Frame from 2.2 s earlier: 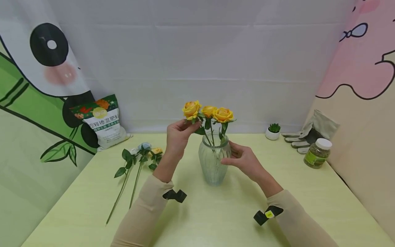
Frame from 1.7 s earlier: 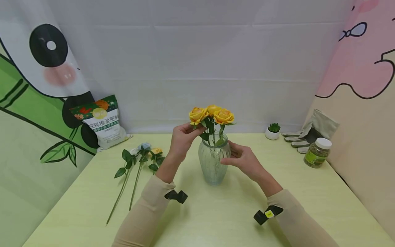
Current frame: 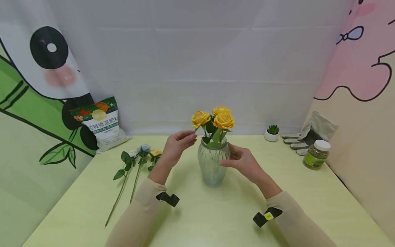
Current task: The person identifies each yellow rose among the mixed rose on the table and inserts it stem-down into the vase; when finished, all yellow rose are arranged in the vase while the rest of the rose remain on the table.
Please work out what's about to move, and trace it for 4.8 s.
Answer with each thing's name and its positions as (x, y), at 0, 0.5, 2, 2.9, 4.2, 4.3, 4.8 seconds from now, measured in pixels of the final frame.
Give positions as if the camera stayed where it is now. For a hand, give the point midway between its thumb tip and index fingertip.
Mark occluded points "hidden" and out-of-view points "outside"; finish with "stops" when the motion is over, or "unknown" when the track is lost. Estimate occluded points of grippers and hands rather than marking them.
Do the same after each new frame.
yellow rose: (155, 158) (155, 158) (152, 167) (152, 157) (156, 144) (156, 144) (151, 134)
left hand: (189, 134) (170, 145) (148, 157) (148, 146) (145, 134) (144, 133) (138, 124)

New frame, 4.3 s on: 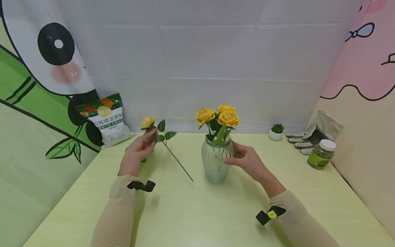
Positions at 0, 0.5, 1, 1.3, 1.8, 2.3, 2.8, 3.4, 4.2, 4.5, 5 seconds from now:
yellow rose: (162, 140) (157, 130) (153, 127) (147, 119) (143, 116) (152, 117) (160, 117) (170, 115) (183, 115) (183, 116) (194, 120)
left hand: (148, 130) (142, 121) (136, 115) (125, 111) (119, 111) (130, 112) (143, 115) (152, 112) (171, 111) (172, 112) (187, 117)

